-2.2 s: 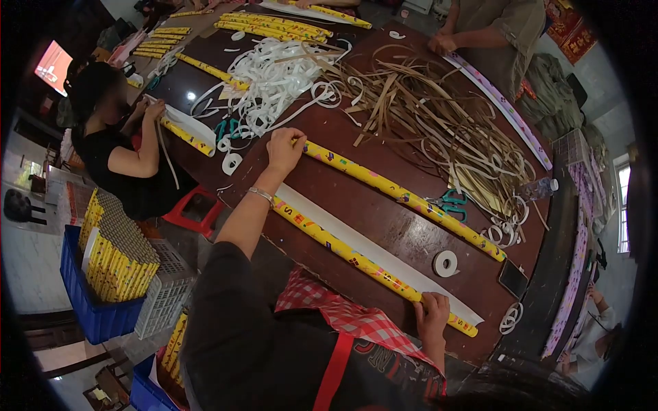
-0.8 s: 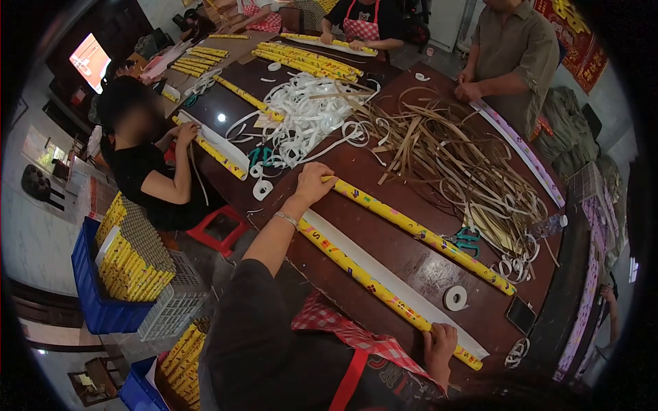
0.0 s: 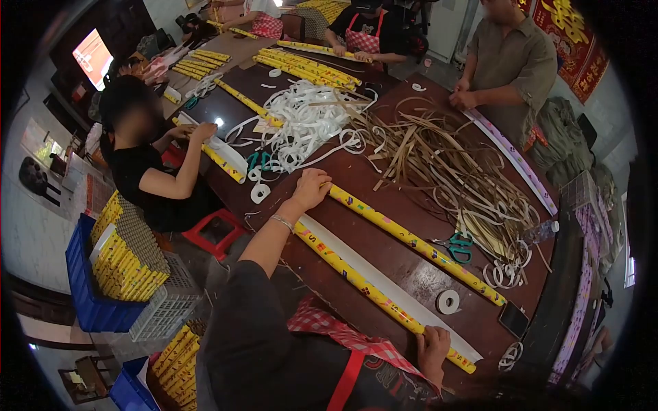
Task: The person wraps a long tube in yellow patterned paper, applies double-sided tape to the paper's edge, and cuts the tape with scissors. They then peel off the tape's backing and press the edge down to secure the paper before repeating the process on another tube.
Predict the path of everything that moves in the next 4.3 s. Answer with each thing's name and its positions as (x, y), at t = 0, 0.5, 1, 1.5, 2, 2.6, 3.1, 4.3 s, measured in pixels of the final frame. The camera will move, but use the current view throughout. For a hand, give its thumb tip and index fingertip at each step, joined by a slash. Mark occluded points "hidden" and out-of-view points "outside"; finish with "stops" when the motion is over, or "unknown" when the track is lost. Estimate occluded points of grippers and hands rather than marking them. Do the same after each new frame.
tube in yellow patterned paper with white flap: (368, 288) (371, 289) (370, 288) (369, 288) (370, 288) (371, 290) (376, 290) (397, 307)
left hand: (329, 187)/(329, 181) (329, 184)/(330, 180) (338, 194)/(334, 179) (402, 282)/(406, 269) (398, 325)/(417, 308) (396, 328)/(408, 318) (393, 321)/(404, 311) (447, 270)/(449, 265)

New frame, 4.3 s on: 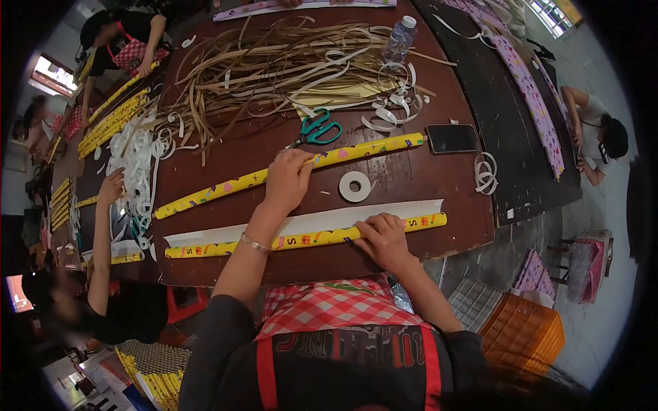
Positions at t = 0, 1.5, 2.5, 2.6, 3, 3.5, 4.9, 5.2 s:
white double-sided tape roll: (355, 186) (355, 186) (380, 209) (381, 207) (381, 210) (410, 212) stops
tube in yellow patterned paper with white flap: (303, 240) (313, 237) (338, 237) (340, 236) (343, 236) (346, 236) (373, 225) (371, 225)
left hand: (313, 167)/(312, 161) (346, 144)/(346, 140) (374, 210)/(384, 206) (375, 208)/(386, 203) (377, 211)/(383, 210) (409, 213)/(411, 214) (404, 219)/(413, 206) (401, 218)/(409, 207)
right hand: (359, 241)/(360, 225) (360, 241)/(361, 223) (360, 243)/(363, 227) (360, 244)/(363, 228) (370, 246)/(373, 227) (380, 243)/(382, 229) (432, 218)/(434, 215) (437, 212)/(440, 212)

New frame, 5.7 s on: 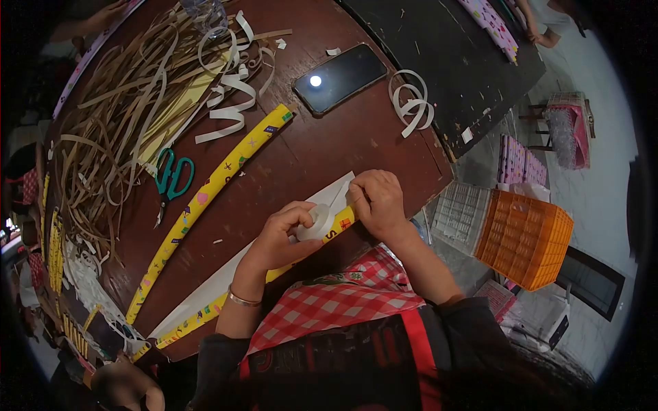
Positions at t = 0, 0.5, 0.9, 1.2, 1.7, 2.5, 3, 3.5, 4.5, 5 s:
white double-sided tape roll: (313, 223) (300, 224) stops
left hand: (318, 246)/(304, 230) (308, 241)/(292, 231) (307, 236)/(289, 233) stops
right hand: (354, 187)/(357, 187) (356, 183)/(358, 181) (356, 181)/(357, 178) (355, 179)/(358, 177) (354, 178)/(356, 175) (354, 176)/(357, 174) (352, 175)/(357, 176) (353, 180)/(355, 174) (345, 210)/(349, 191) (341, 212)/(342, 193)

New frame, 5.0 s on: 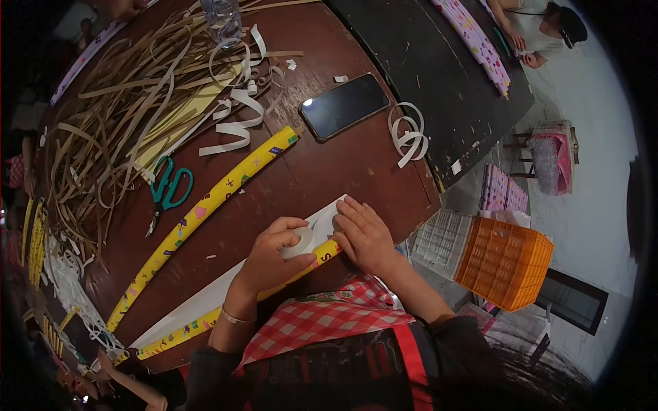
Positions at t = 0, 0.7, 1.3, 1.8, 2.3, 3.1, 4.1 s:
white double-sided tape roll: (298, 241) (274, 248) (246, 258) (240, 268) (227, 274) (214, 272) (197, 285)
tube in yellow patterned paper with white flap: (260, 292) (247, 299) (240, 297) (240, 301) (239, 302) (242, 301) (235, 304)
left hand: (311, 258)/(291, 253) (288, 271)/(276, 256) (264, 272)/(244, 261) (255, 280)/(240, 269) (245, 282)/(228, 276) (232, 277)/(212, 279) (213, 284)/(200, 292)

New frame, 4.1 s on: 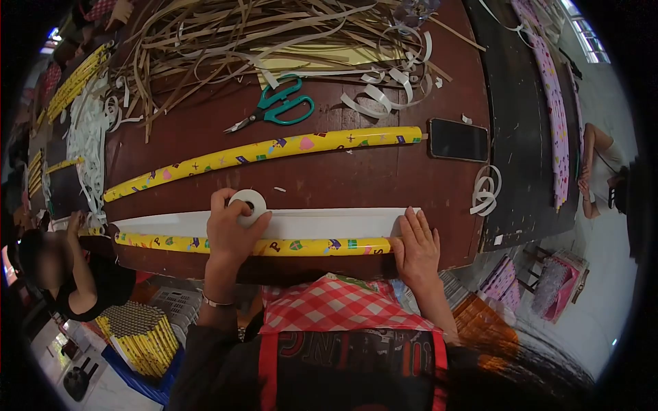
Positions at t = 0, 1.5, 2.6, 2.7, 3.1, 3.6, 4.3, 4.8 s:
white double-sided tape roll: (247, 208) (248, 208) (248, 207) (248, 207) (246, 208) (236, 205) (166, 226) (156, 237)
tube in yellow patterned paper with white flap: (266, 247) (267, 248) (269, 247) (270, 247) (268, 248) (254, 251) (250, 249) (247, 250)
left hand: (264, 216)/(245, 216) (266, 215)/(248, 216) (266, 215)/(247, 213) (266, 215)/(247, 213) (262, 219)/(243, 213) (239, 231)/(234, 213) (175, 244)/(157, 228) (163, 246)/(152, 239)
right hand: (392, 241)/(403, 219) (391, 241)/(400, 220) (378, 246)/(367, 227) (378, 246)/(368, 226) (377, 246)/(371, 224) (360, 242)/(367, 222) (362, 241)/(368, 222) (365, 241)/(368, 220)

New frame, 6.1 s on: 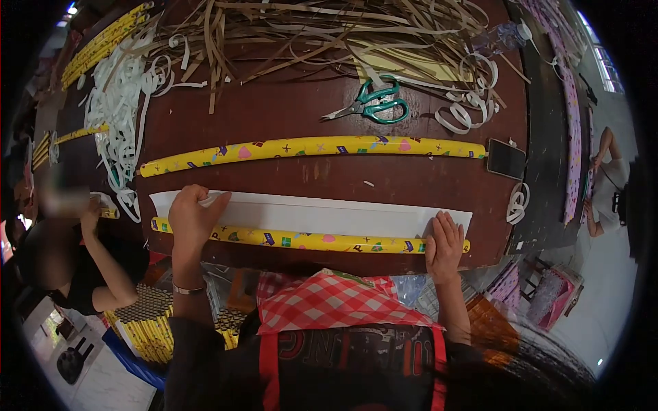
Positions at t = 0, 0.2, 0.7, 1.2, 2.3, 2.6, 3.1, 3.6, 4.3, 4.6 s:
tube in yellow patterned paper with white flap: (311, 241) (310, 242) (304, 240) (298, 238) (298, 236) (302, 236) (312, 238) (297, 234) (278, 231) (269, 228)
left hand: (224, 197)/(203, 203) (226, 197)/(204, 204) (228, 198)/(208, 203) (230, 196)/(211, 198) (230, 195)/(213, 192) (230, 197)/(213, 198) (229, 195)/(211, 195) (230, 195)/(213, 196) (219, 215)/(208, 203) (212, 216)/(204, 199)

